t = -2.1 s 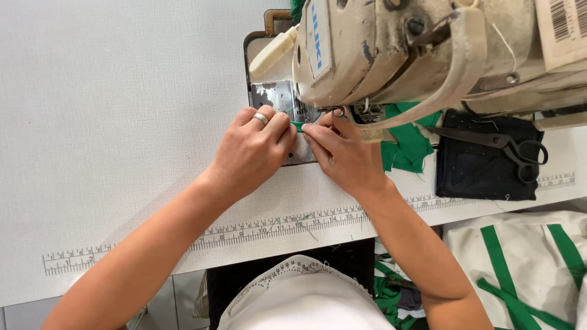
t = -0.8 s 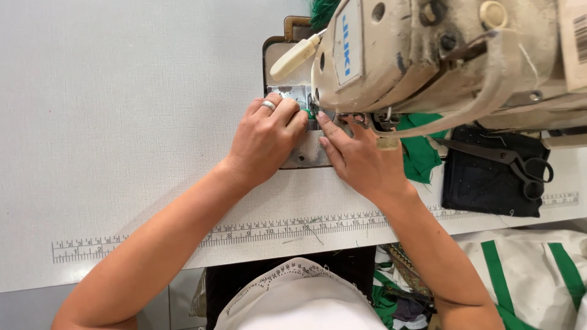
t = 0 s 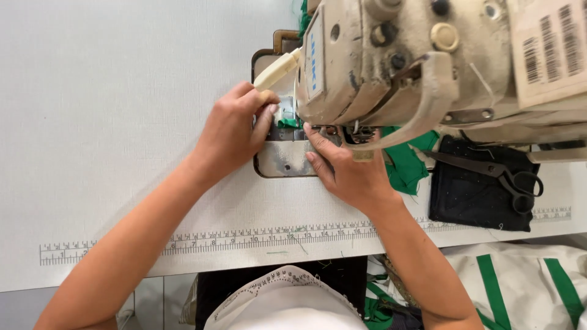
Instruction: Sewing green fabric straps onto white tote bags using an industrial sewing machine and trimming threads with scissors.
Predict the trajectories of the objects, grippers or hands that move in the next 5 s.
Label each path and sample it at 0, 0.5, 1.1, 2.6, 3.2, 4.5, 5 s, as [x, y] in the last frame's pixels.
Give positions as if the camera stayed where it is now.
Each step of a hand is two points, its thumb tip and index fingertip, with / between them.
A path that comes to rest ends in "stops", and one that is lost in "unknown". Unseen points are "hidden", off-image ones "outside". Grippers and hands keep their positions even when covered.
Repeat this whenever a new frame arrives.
small green fabric piece: [289, 123] [290, 122] [290, 122] [296, 120] hidden [290, 121] [280, 164]
left hand: [272, 108]/[273, 105] [279, 106]/[276, 104] [268, 99]/[283, 92] [280, 110]/[276, 120] [272, 109]/[276, 121] [281, 112]/[285, 111] [269, 164]/[269, 169]
right hand: [311, 157]/[303, 134] [310, 158]/[302, 136] [310, 153]/[299, 130] [507, 147]/[519, 143] [519, 153]/[517, 141] unknown

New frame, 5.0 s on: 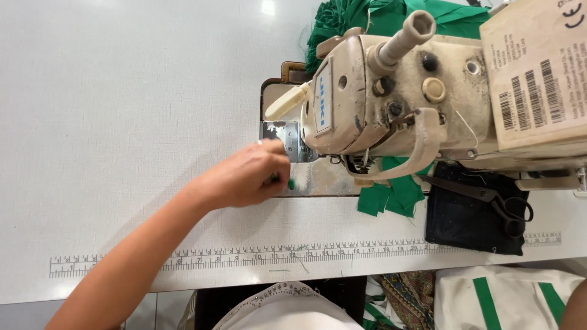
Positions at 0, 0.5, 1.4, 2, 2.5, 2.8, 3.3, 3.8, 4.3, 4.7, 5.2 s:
small green fabric piece: [290, 183] [274, 187] [267, 197] [273, 200] [322, 193] [329, 193] [319, 192] [316, 198] [323, 196] [325, 202] [322, 202]
black scissors: [488, 196] [488, 196] [345, 202] [369, 203] [476, 205] stops
left hand: [279, 183]/[279, 188] [266, 191]/[275, 188] [265, 204]/[276, 178] [269, 204]/[280, 193] [319, 193]/[321, 188] [321, 194]/[325, 187] [325, 202]/[326, 186] [309, 189]/[313, 189] [320, 201]/[319, 195] [318, 204]/[319, 207] [319, 199]/[318, 199]

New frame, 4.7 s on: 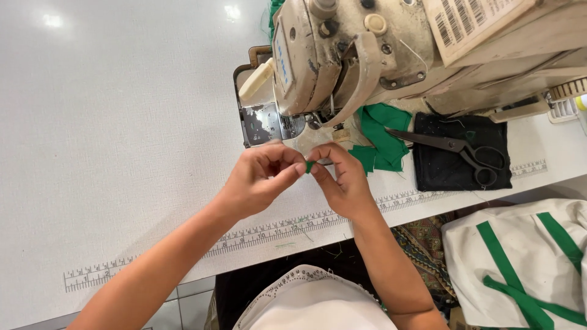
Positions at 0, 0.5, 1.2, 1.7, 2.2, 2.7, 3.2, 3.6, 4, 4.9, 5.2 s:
small green fabric piece: [310, 166] [307, 166] [305, 162] [308, 172] [310, 175] [300, 171] [303, 164] [298, 159] [303, 163] stops
black scissors: [456, 147] [456, 147] [456, 147] [456, 147] [456, 147] [456, 147] [456, 147] [445, 142] [454, 157] [357, 185] [354, 183]
left hand: [302, 167]/[304, 170] [302, 162]/[302, 164] [305, 162]/[306, 155] [305, 161]/[309, 160] [313, 174]/[312, 166] [302, 171]/[301, 165] [299, 164]/[306, 154] [294, 161]/[304, 154] [296, 171]/[311, 153] [301, 175]/[308, 160] [300, 175]/[305, 161]
right hand: [312, 163]/[310, 160] [311, 171]/[311, 166] [317, 164]/[319, 155] [312, 165]/[315, 156] [316, 167]/[319, 166] [312, 177]/[313, 163] [312, 164]/[315, 150] [436, 150]/[436, 127] [447, 167]/[452, 142] [341, 196]/[357, 187] [337, 194]/[353, 185]

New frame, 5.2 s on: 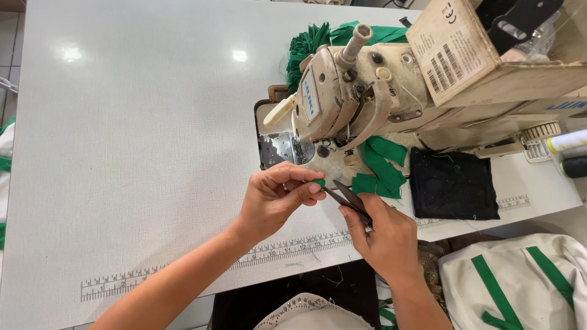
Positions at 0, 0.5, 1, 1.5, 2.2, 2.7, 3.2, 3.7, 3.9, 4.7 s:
black scissors: [358, 205] [362, 212] [361, 210] [360, 212] [362, 211] [430, 189] [447, 174] stops
white tote bag with green straps: hidden hidden hidden hidden hidden hidden hidden outside outside [13, 211]
left hand: [316, 190]/[320, 178] [320, 196]/[322, 187] [318, 194]/[321, 184] [320, 196]/[322, 185] [319, 195]/[323, 191] [309, 181]/[319, 177] [312, 181]/[315, 181] [308, 190]/[308, 180] [303, 225]/[298, 195] outside
right hand: [345, 211]/[358, 204] [349, 217]/[359, 205] [348, 214]/[360, 205] [345, 216]/[355, 204] [346, 215]/[361, 205] [411, 185]/[416, 176] [372, 195]/[370, 184] [331, 190]/[330, 180] [335, 172]/[336, 165] [332, 175]/[331, 171]

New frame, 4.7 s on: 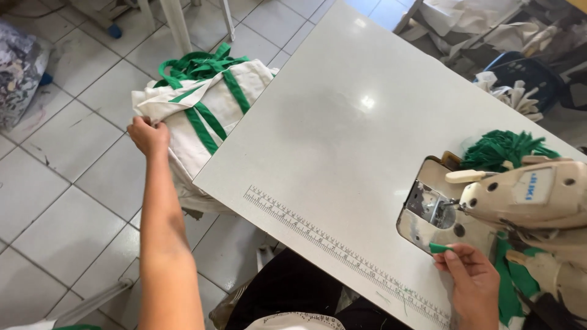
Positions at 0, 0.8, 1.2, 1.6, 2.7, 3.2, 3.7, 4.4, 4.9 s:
small green fabric piece: [438, 248] [429, 256] [402, 295] [360, 298] [365, 260] [399, 242] [398, 237] [390, 238] [388, 236]
white tote bag with green straps: [206, 112] [319, 129] [328, 176] [223, 175] [295, 168] [303, 170] [296, 169] [291, 168] [287, 169]
left hand: [155, 124]/[148, 120] [257, 197]/[232, 201] [245, 201]/[222, 219] [219, 189]/[212, 179] [350, 210]/[352, 219] [378, 238]/[382, 240] [393, 242]/[395, 238] [387, 236]/[389, 232] [387, 239]/[388, 235]
right hand: [450, 253]/[451, 249] [436, 260]/[440, 257] [416, 299]/[413, 296] [379, 306]/[369, 299] [369, 257]/[374, 251] [410, 247]/[407, 239] [403, 241]/[398, 235] [397, 241]/[387, 234] [398, 243]/[390, 232]

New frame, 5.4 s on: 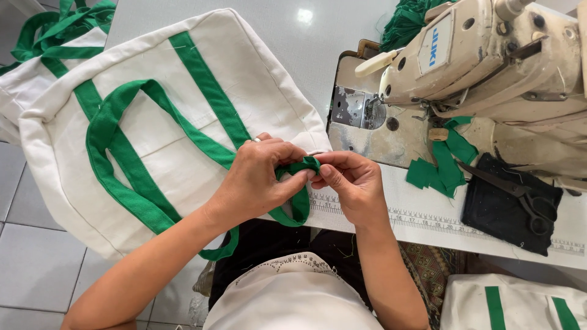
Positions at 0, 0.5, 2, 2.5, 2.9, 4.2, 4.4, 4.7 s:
small green fabric piece: [310, 165] [309, 164] [308, 166] [307, 163] [306, 160] [331, 169] stops
white tote bag with green straps: [167, 131] [165, 132] [168, 130] [173, 129] [175, 127] [204, 115] [202, 117] [198, 119]
left hand: [309, 173]/[308, 166] [305, 173]/[309, 166] [313, 179]/[308, 169] [297, 159]/[304, 165] [298, 154]/[305, 158] [322, 196]/[329, 173] [313, 202]/[326, 182] [316, 201]/[328, 180]
right hand: [321, 167]/[317, 158] [321, 169]/[317, 159] [311, 169]/[315, 164] [308, 174]/[311, 159] [322, 164]/[320, 141] [344, 191]/[333, 180] stops

